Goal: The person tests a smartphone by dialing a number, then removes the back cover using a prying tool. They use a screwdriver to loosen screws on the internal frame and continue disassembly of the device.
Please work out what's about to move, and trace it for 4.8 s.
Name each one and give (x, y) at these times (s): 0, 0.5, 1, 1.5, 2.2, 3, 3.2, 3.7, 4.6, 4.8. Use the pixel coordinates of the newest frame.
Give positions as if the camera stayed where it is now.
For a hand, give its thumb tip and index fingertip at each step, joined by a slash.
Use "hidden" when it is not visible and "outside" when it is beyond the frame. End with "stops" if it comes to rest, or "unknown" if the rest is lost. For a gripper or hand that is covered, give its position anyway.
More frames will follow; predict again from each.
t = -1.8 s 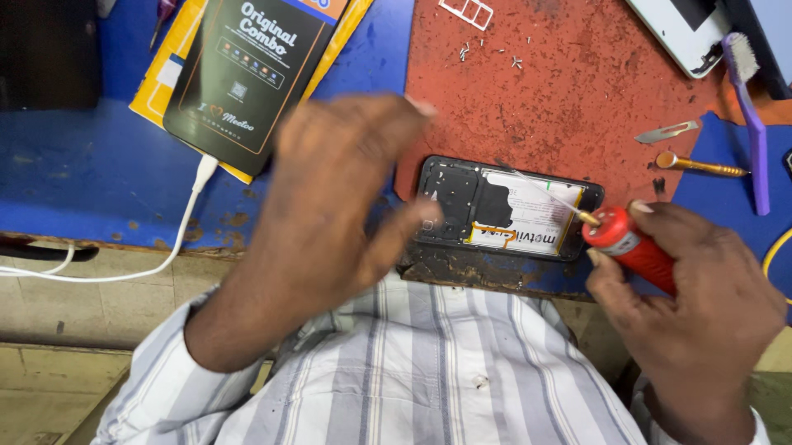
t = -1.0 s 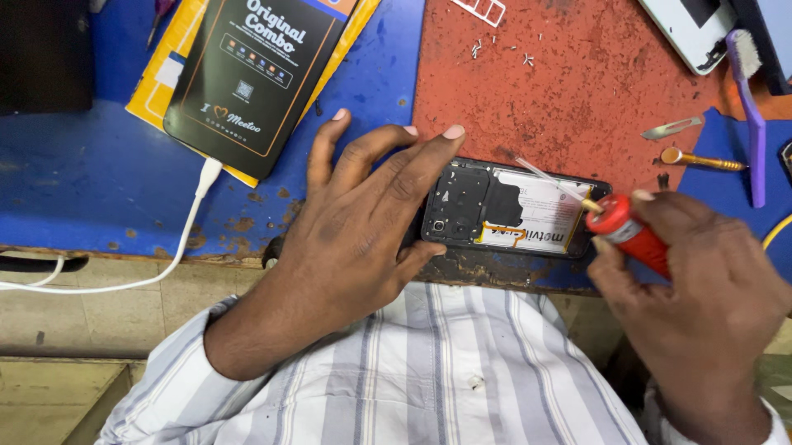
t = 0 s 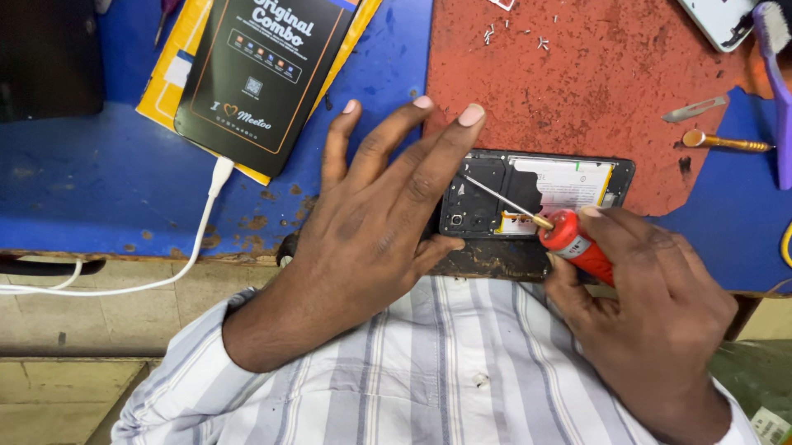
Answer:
red electric screwdriver: (584, 251) (629, 267) (583, 277) (576, 276) outside outside stops
gold precision screwdriver: (729, 143) (729, 143) (729, 143) (729, 143) (729, 143) (759, 219) (691, 240) (673, 237) (664, 226) (658, 224)
black smartphone with exposed battery: (535, 197) (543, 204) (555, 210) (553, 208) (576, 212) (574, 164) (572, 160) (571, 161) (573, 170) (583, 174)
left hand: (459, 248)/(466, 118) (462, 246)/(474, 124) (467, 250)/(487, 135) (466, 250)/(483, 132) (474, 247)/(514, 139) (480, 213)/(498, 96) (480, 212)/(496, 95) (480, 212)/(498, 92) (485, 216)/(505, 102) (493, 218)/(515, 102)
right hand: (559, 254)/(594, 216) (599, 269)/(640, 236) (571, 278)/(598, 251) (568, 273)/(587, 251) outside (780, 220)/outside (693, 242)/outside (668, 237)/(754, 215) (694, 242)/(722, 242) (702, 240)/(722, 240)

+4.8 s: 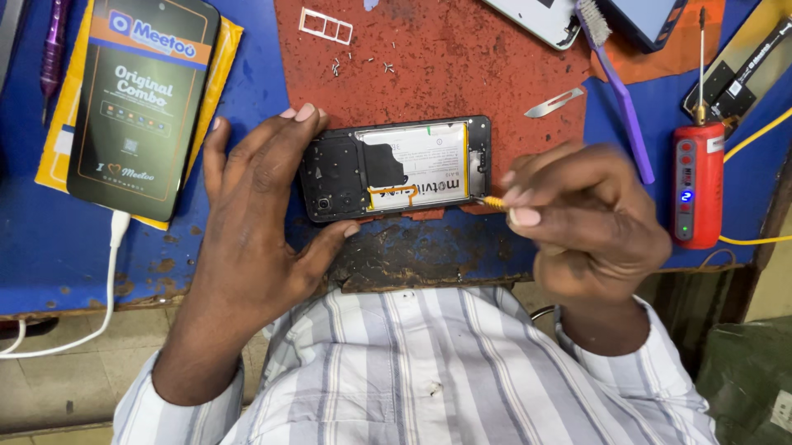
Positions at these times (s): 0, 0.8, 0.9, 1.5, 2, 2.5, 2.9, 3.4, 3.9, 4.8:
gold precision screwdriver: (507, 206) (503, 206) (505, 208) (574, 207) (550, 180) (515, 177) stops
left hand: (356, 224)/(311, 115) (453, 189)/(472, 173) (449, 195)/(464, 182) (452, 195)/(459, 183) (434, 196)/(437, 182) (436, 193)/(441, 181) (435, 192)/(441, 181) (434, 196)/(440, 181) (433, 186)/(441, 179) (432, 177)/(455, 159)
right hand: (521, 214)/(521, 211) (504, 221)/(521, 206) (502, 226)/(523, 209) (563, 194)/(611, 169) (531, 175)/(573, 148) (512, 175)/(522, 180) (513, 168)/(521, 173) (541, 159)/(528, 172) (538, 167)/(533, 171) (512, 179)/(539, 157)

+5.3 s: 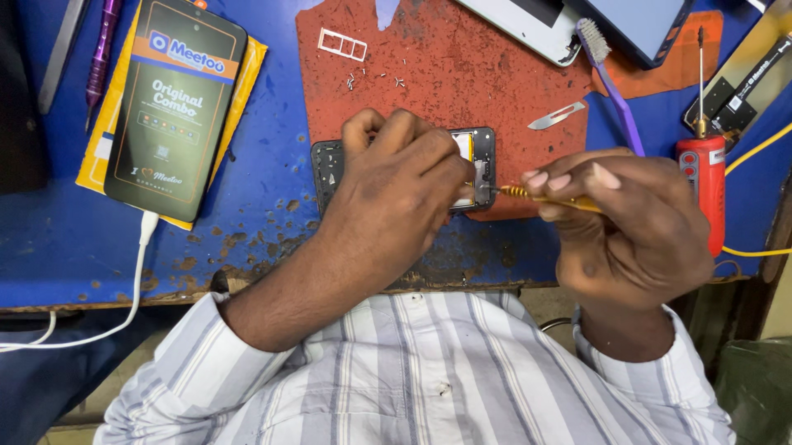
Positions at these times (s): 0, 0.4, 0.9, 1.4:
gold precision screwdriver: (554, 199) (556, 162) (532, 161) (512, 155)
left hand: (460, 193)/(466, 180) (457, 179)/(453, 166) (465, 176)/(446, 170) (453, 177)/(444, 164)
right hand: (543, 193)/(583, 165) (552, 154)/(587, 121) (515, 172)/(550, 143) (534, 145)/(539, 141)

